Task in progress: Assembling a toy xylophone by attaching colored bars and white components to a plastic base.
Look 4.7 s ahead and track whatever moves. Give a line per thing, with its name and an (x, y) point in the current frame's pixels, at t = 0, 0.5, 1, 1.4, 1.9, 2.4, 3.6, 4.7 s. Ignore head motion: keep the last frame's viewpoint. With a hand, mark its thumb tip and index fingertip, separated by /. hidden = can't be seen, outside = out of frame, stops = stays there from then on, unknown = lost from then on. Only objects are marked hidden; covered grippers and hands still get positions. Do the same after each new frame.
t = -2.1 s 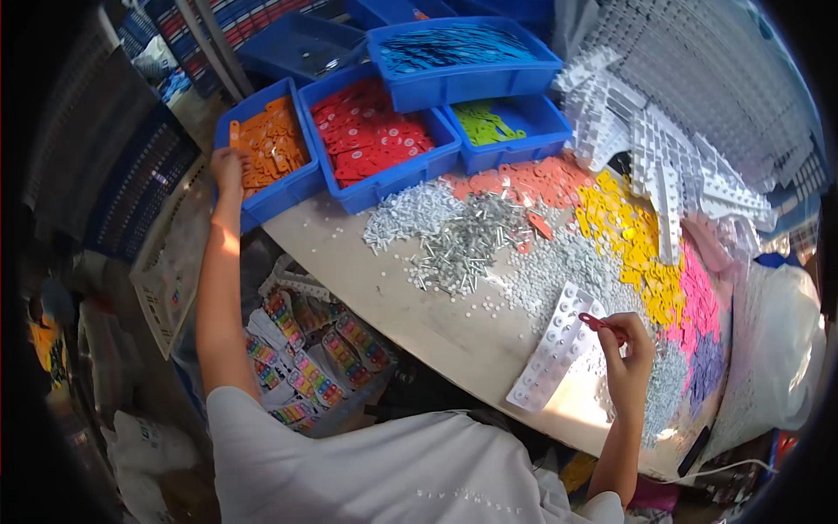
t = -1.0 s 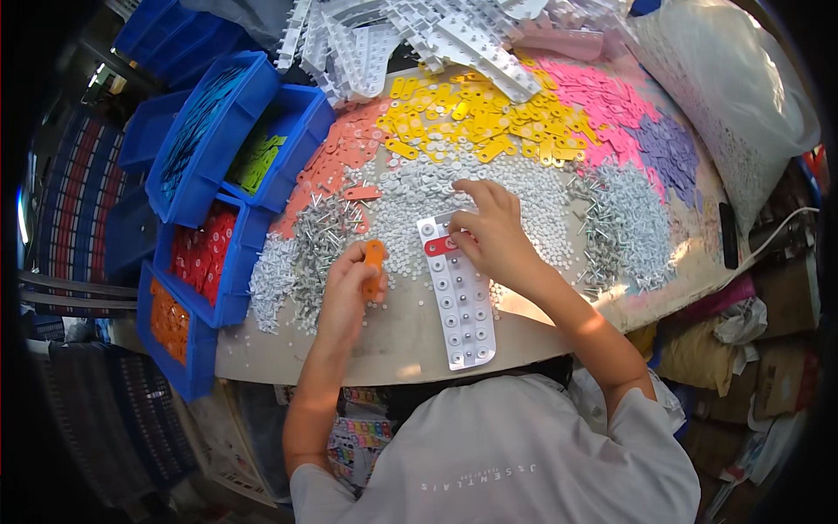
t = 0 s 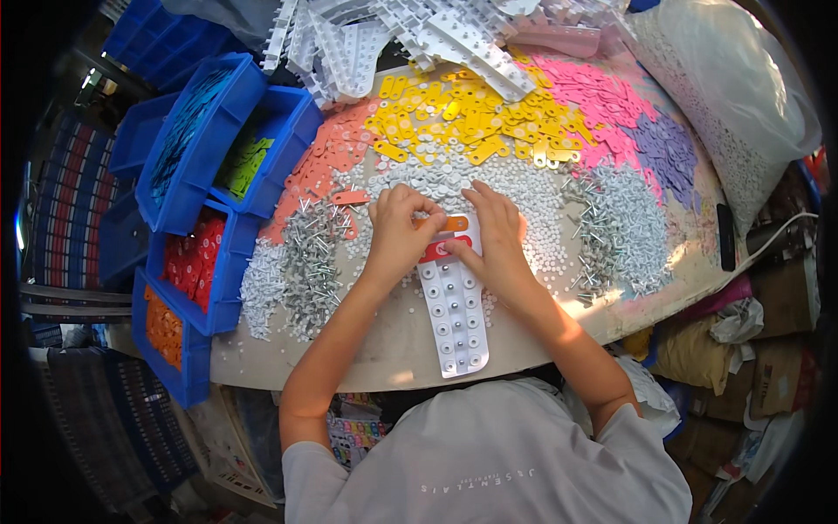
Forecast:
blue xylophone bar: hidden hidden hidden hidden hidden hidden (177, 167) (394, 284)
green xylophone bar: hidden hidden hidden hidden hidden hidden (263, 162) (476, 274)
left hand: (441, 220)/(435, 217) (444, 223)/(435, 220) (433, 223)/(404, 196) (181, 148)/(167, 141) (198, 178)/(199, 175) (205, 169)/(208, 165) (165, 152)/(168, 158) (391, 283)/(398, 275)
right hand: (449, 246)/(467, 193) (448, 246)/(467, 193) (451, 247)/(468, 195) (455, 243)/(461, 208) (293, 173)/(285, 157) (281, 170)/(290, 143) (268, 143)/(258, 176) (486, 275)/(489, 266)

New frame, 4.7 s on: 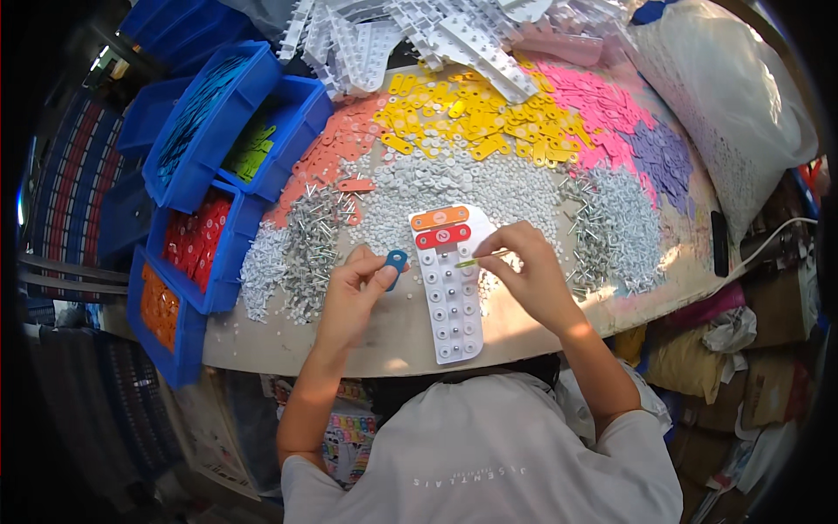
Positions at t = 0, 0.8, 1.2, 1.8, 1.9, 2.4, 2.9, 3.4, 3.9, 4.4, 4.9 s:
blue xylophone bar: (394, 267) (424, 253) (445, 255) stops
green xylophone bar: (474, 262) (449, 273) stops
salmon xylophone bar: (355, 186) (355, 186) (355, 186) (360, 186) (360, 186) (383, 211) (421, 282) (444, 293) (454, 293) stops
yellow xylophone bar: hidden hidden hidden (486, 147) (486, 147) (484, 150) (501, 214) (492, 304) (455, 321) (453, 312) (455, 312)
left hand: (391, 269)/(398, 262) (413, 259)/(409, 257) (440, 259)/(430, 252) (373, 194)/(374, 182) (360, 190)/(362, 177) (377, 214)/(385, 212) (417, 282)/(425, 283) (435, 298)/(435, 296) (446, 292)/(434, 276) (439, 318)/(413, 285) (406, 314)/(393, 300)
right hand: (484, 265)/(486, 256) (452, 276)/(459, 245) (451, 276)/(465, 228) (453, 275)/(465, 229) (456, 266)/(464, 227) (494, 153)/(483, 144) (512, 216)/(500, 209) (509, 304)/(507, 298) (472, 320)/(476, 314) (468, 312)/(479, 303) (590, 175)/(584, 166)

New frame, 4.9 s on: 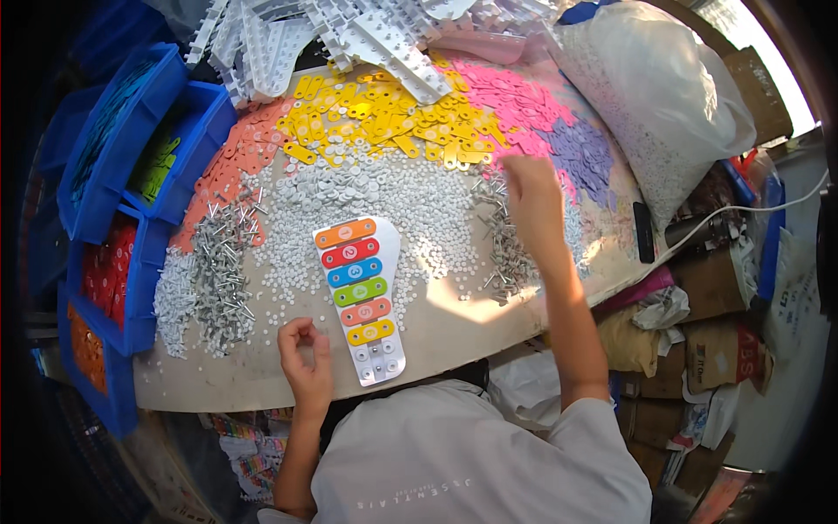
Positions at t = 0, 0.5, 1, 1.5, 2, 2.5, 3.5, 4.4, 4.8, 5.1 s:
pink xylophone bar: hidden (524, 134) (396, 340) (378, 393) (374, 352) stops
purple xylophone bar: hidden hidden hidden hidden hidden hidden (620, 211) (376, 374) (378, 372) (385, 369)
left hand: (324, 335)/(308, 322) (324, 328)/(319, 320) (348, 354)/(342, 348) (377, 383)/(371, 383) (365, 350)/(346, 344) (356, 353)/(338, 348) (320, 340)/(318, 336) (355, 368)/(348, 358) (373, 372)/(353, 348) (379, 366)/(353, 338)
right hand: (507, 177)/(501, 167) (528, 133)/(527, 130) (419, 337)/(407, 320) (388, 380)/(382, 364) (394, 350)/(393, 338) (392, 345)/(402, 336) (625, 207)/(625, 202) (398, 377)/(399, 368) (401, 366)/(405, 356) (411, 357)/(428, 348)

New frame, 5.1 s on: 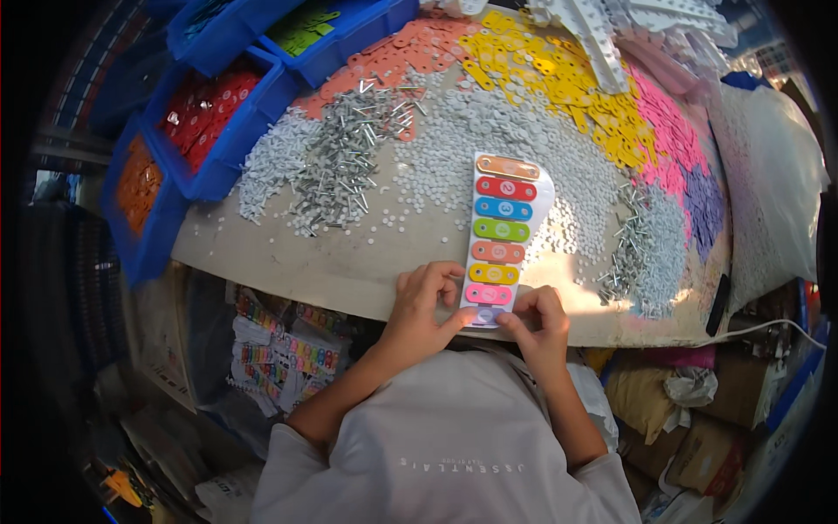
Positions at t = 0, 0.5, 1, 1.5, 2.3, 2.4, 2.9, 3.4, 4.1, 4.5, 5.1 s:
small white pin: hidden hidden hidden (249, 208) (474, 162) (485, 161) stops
small white pin: hidden hidden hidden (645, 312) (550, 169) (535, 168) stops
left hand: (468, 312)/(458, 273) (261, 207)/(259, 203) (252, 205)/(246, 202) (246, 211)/(241, 208) (445, 169)/(448, 167) (473, 158)/(475, 159) (484, 156)/(483, 158) (484, 153)/(482, 148) (489, 158)/(477, 161) (499, 168)/(481, 171) (345, 136)/(337, 135)
right hand: (500, 316)/(520, 314) (524, 295)/(527, 301) (652, 294)/(654, 295) (636, 314)/(637, 321) (548, 176)/(555, 174) (535, 172)/(543, 171) (525, 174)/(537, 173) (524, 176)/(531, 183) (519, 175)/(532, 187) (524, 173)/(539, 192) (675, 232)/(681, 226)

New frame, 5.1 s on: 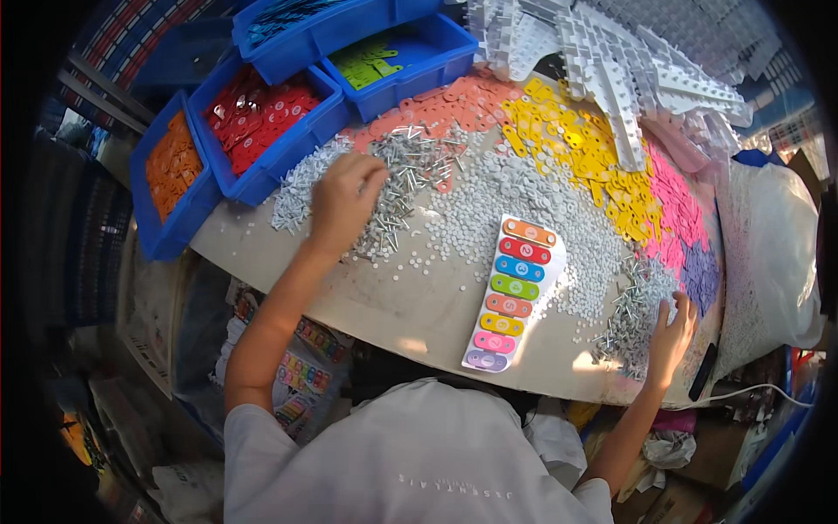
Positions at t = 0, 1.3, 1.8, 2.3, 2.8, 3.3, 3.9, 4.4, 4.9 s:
small white pin: hidden hidden hidden hidden hidden hidden (480, 248) (508, 260) (504, 263)
small white pin: hidden hidden hidden hidden hidden hidden hidden (599, 281) (542, 272)
left hand: (389, 174)/(381, 172) (498, 240)/(502, 239) (509, 236)/(498, 227) (515, 245)/(500, 234) (394, 154)/(392, 151) (354, 157)/(353, 153) (462, 246)/(468, 246) (495, 258)/(499, 262) (502, 260)/(492, 238)
right hand: (668, 302)/(675, 297) (554, 253)/(551, 256) (539, 252)/(553, 248) (535, 255)/(548, 252) (657, 282)/(658, 287) (658, 317)/(660, 314) (659, 307)/(661, 310) (599, 286)/(596, 285) (540, 271)/(538, 271)

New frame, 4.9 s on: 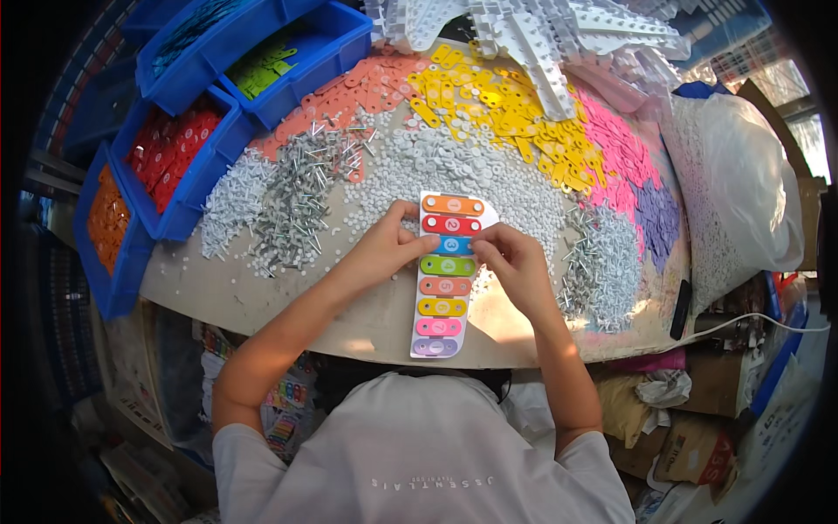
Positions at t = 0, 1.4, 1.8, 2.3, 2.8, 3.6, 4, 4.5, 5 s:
small white pin: hidden hidden (256, 161) (431, 265) stops
small white pin: hidden hidden hidden (487, 266) (468, 262) stops
left hand: (433, 239)/(421, 217) (274, 173)/(269, 165) (261, 167)/(262, 168) (424, 270)/(429, 264) (424, 261)/(423, 242) (440, 259)/(433, 243) (341, 225)/(339, 215) (251, 220)/(248, 217) (246, 211)/(245, 211)
right hand: (475, 242)/(474, 242) (619, 272)/(623, 262) (628, 273)/(630, 273) (497, 270)/(495, 260) (470, 267)/(478, 262) (468, 260)/(473, 269) (583, 261)/(587, 255) (622, 279)/(624, 274) (623, 276)/(625, 275)

